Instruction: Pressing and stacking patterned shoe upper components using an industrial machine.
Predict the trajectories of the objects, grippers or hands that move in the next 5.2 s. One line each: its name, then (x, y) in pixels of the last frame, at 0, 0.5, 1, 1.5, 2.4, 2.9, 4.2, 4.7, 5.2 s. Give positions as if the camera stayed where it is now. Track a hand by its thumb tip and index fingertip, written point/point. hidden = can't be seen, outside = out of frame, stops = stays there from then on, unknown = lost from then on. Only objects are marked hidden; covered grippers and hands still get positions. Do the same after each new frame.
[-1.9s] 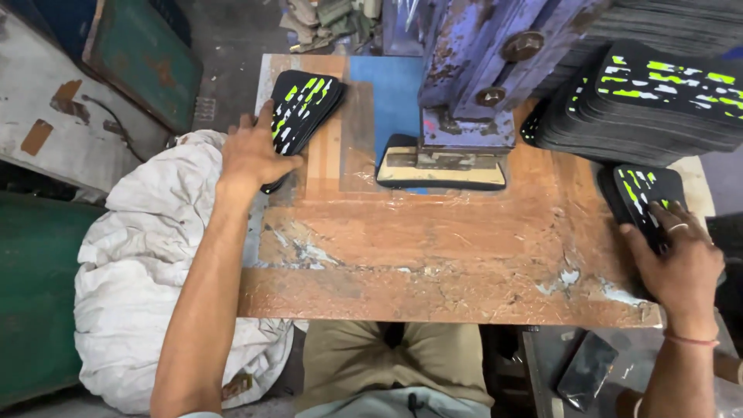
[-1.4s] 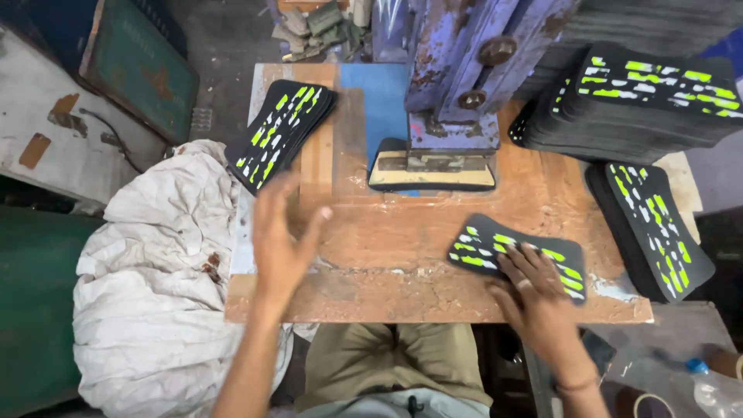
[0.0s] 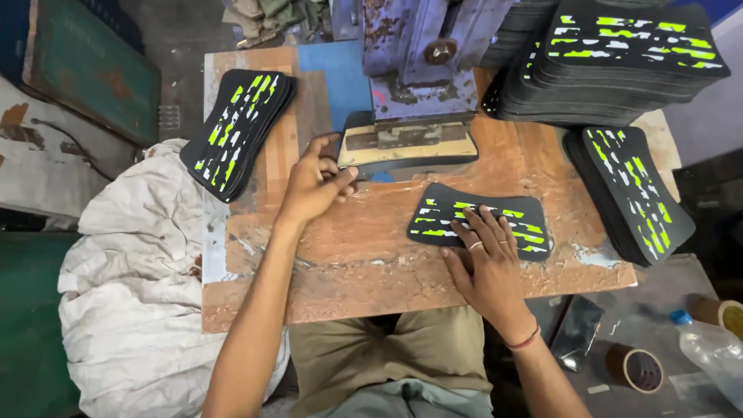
black piece with green-white pattern: (406, 160) (319, 259) (328, 254) (323, 251) (227, 129) (227, 129) (227, 129) (227, 129) hidden
black piece with green-white pattern: (479, 224) (479, 168) (399, 155) (399, 161) (399, 161) (399, 161) (323, 264) (319, 254) (230, 121)
black piece with green-white pattern: (632, 189) (632, 189) (632, 189) (632, 189) (454, 230) (455, 226) (402, 157) stops
black piece with green-white pattern: hidden hidden hidden hidden (617, 188) (617, 188) (617, 188) (617, 188) (512, 232)
left hand: (357, 170)/(339, 132) (271, 284)/(276, 279) (288, 274)/(280, 281) (277, 270)/(279, 269) (315, 245)/(310, 210) (336, 180)/(307, 150) (280, 277)/(267, 290) (275, 272)/(273, 277) (200, 154)/(138, 124)
right hand: (447, 253)/(456, 225) (417, 213)/(445, 164) (362, 220)/(369, 173) (413, 282)/(421, 235) (423, 252)/(435, 218) (422, 246)/(434, 212) (381, 246)/(383, 200) (421, 284)/(429, 240) (492, 246)/(499, 211)

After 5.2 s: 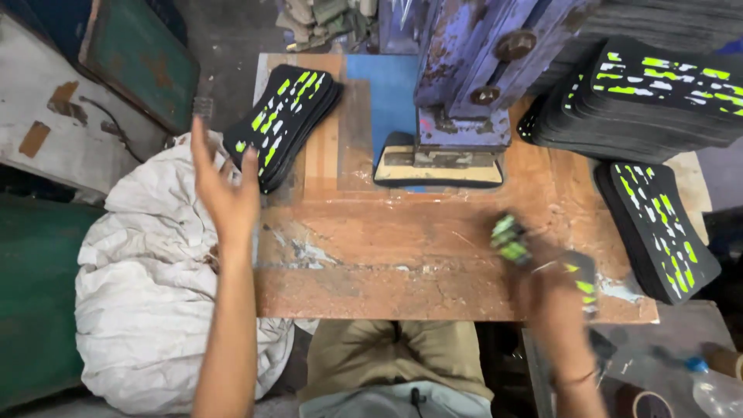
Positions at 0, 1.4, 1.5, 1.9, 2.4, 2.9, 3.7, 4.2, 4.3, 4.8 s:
black piece with green-white pattern: (438, 174) (368, 255) (352, 272) (354, 271) (355, 265) (272, 128) (283, 128) stops
black piece with green-white pattern: (543, 262) (534, 233) (521, 199) (441, 175) (440, 180) (440, 180) (440, 180) (426, 189) (404, 216) (350, 272)
black piece with green-white pattern: (661, 228) (661, 228) (661, 228) (661, 228) (661, 228) (658, 234) (492, 243) (490, 248) (497, 254) (441, 176)
left hand: (251, 153)/(201, 118) (309, 279)/(316, 259) (297, 288)/(292, 286) (311, 278)/(314, 281) (309, 274)/(303, 278) (237, 164)/(224, 147) (352, 215)/(334, 176) (387, 200)/(387, 181) (350, 245)/(353, 209) (303, 274)/(309, 272)
right hand: (519, 274)/(530, 240) (467, 282)/(497, 234) (452, 236)/(482, 189) (386, 228)/(396, 185) (436, 288)/(446, 245) (611, 222)/(657, 203) (448, 269)/(459, 240) (437, 298)/(453, 254) (441, 307)/(461, 258) (385, 230)/(397, 181)

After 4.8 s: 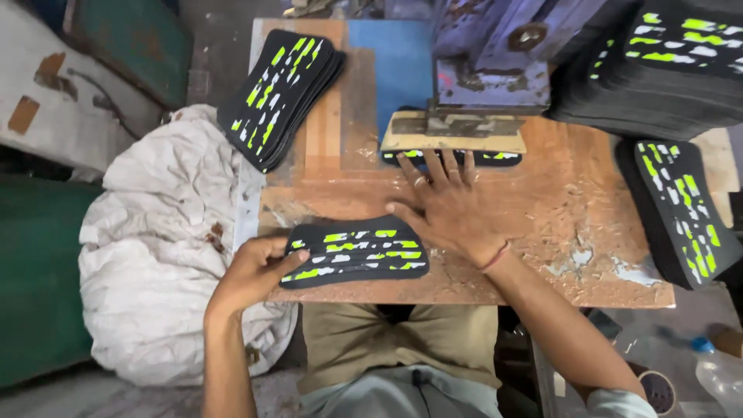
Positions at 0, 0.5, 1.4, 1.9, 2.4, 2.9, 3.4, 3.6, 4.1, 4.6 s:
black piece with green-white pattern: (354, 253) (358, 252) (278, 100) (278, 100) (278, 100) (278, 100) (278, 100) (278, 100) (278, 100) hidden
black piece with green-white pattern: (450, 151) (448, 158) (448, 158) (448, 158) (448, 159) (354, 245) (351, 244) (351, 243) (275, 120) (278, 96)
black piece with green-white pattern: (685, 210) (685, 210) (530, 251) (495, 229) (494, 228) (479, 150) (446, 158) stops
black piece with green-white pattern: hidden hidden (683, 209) (683, 209) (683, 209) (683, 209) (683, 209) (683, 209) (716, 218) (533, 240)
left hand: (307, 255)/(312, 252) (309, 254)/(312, 250) (243, 158)/(204, 134) (355, 201)/(331, 164) (391, 160)/(393, 138) (310, 257)/(304, 266) (311, 256)/(309, 260) (310, 255)/(308, 257) (247, 159)/(237, 158) (343, 219)/(339, 189)
right hand: (391, 209)/(403, 157) (440, 272)/(449, 225) (486, 272)/(508, 233) (455, 249)/(466, 217) (445, 268)/(460, 224) (405, 197)/(426, 149) (412, 239)/(423, 192) (430, 267)/(439, 220) (628, 215)/(704, 196) (491, 260)/(506, 220)

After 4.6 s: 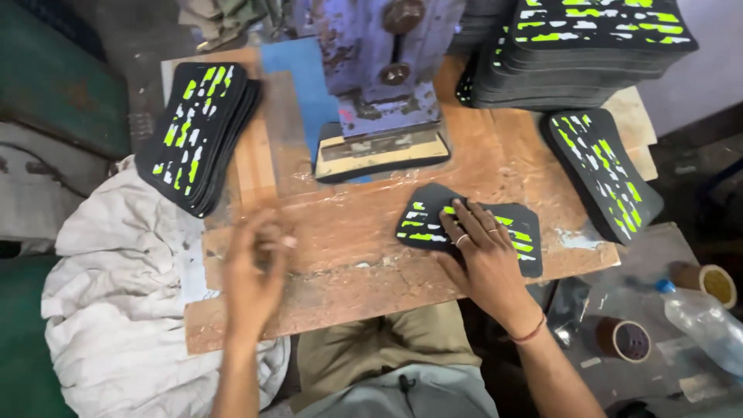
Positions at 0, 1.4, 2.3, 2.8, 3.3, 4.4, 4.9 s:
black piece with green-white pattern: (382, 164) (271, 283) (294, 272) (184, 134) (188, 129) stops
black piece with green-white pattern: (469, 230) (461, 194) (375, 157) (375, 157) (375, 157) (383, 152) (311, 265)
black piece with green-white pattern: (604, 172) (604, 172) (604, 172) (604, 172) (583, 163) (435, 221) (464, 162)
left hand: (284, 243)/(274, 213) (227, 317)/(228, 308) (256, 289)/(259, 282) (169, 177)/(160, 161) (247, 370)/(188, 338) (330, 169)/(317, 137) (262, 297)/(266, 278)
right hand: (439, 255)/(445, 213) (415, 259)/(432, 204) (371, 267)/(370, 218) (391, 280)/(389, 237) (540, 163)/(578, 134) (401, 258)/(409, 222) (398, 215)/(420, 162)

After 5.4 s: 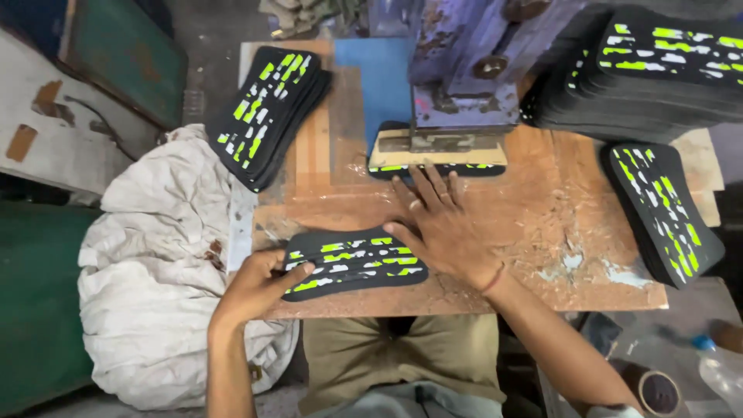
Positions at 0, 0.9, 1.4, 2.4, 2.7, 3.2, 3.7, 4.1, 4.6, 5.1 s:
black piece with green-white pattern: (354, 262) (259, 99) (263, 109) (263, 109) (263, 109) (263, 109) (263, 109) hidden hidden hidden
black piece with green-white pattern: (438, 165) (436, 163) (436, 163) (428, 178) (337, 259) (341, 254) (340, 247) (247, 95) (264, 109) (264, 109)
black piece with green-white pattern: (663, 211) (669, 210) (486, 237) (496, 237) (497, 168) (435, 162) stops
black piece with green-white pattern: hidden hidden (668, 209) (668, 209) (668, 209) (668, 209) (668, 209) (672, 208) (489, 231) (489, 232)
left hand: (309, 265)/(306, 267) (228, 130)/(217, 110) (347, 233)/(334, 201) (379, 205)/(376, 173) (295, 273)/(297, 268) (304, 270)/(307, 260) (295, 260)/(298, 258) (217, 122)/(208, 103) (346, 233)/(339, 205) (371, 179)/(345, 139)
right hand: (391, 227)/(398, 178) (611, 202)/(683, 181) (440, 259)/(456, 223) (432, 300)/(453, 250) (433, 215)/(462, 163) (394, 239)/(404, 191) (430, 290)/(439, 246) (622, 201)/(669, 182) (452, 251)/(463, 221) (450, 253)/(462, 223)

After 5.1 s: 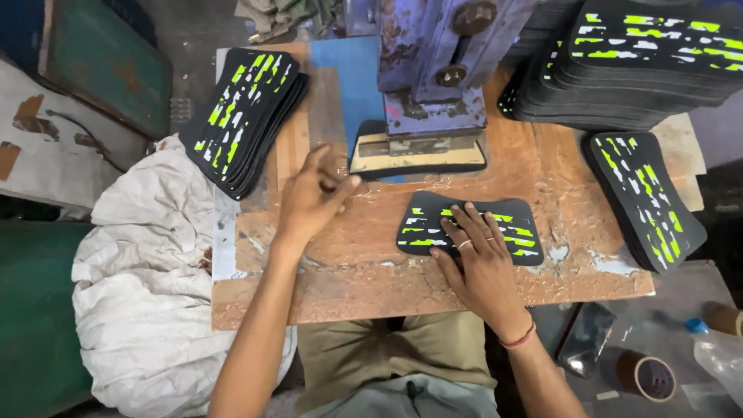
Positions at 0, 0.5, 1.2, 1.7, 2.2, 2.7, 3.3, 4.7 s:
black piece with green-white pattern: (418, 163) (388, 187) (334, 274) (334, 261) (240, 110) (239, 116) stops
black piece with green-white pattern: (469, 229) (478, 231) (415, 168) (419, 162) (419, 162) (419, 162) (420, 159) (331, 252)
black piece with green-white pattern: (644, 197) (644, 197) (644, 197) (644, 197) (612, 209) (464, 231) (466, 235) (411, 156)
left hand: (354, 181)/(326, 143) (343, 222)/(343, 181) (293, 285)/(291, 286) (288, 276)/(287, 278) (212, 141)/(184, 116) (330, 236)/(313, 204) (370, 173)/(351, 136) (272, 239)/(287, 261)
right hand: (435, 251)/(445, 221) (422, 299)/(440, 246) (372, 228)/(378, 181) (416, 287)/(421, 242) (595, 208)/(602, 183) (429, 255)/(435, 224) (429, 261)/(437, 229) (411, 269)/(411, 227)

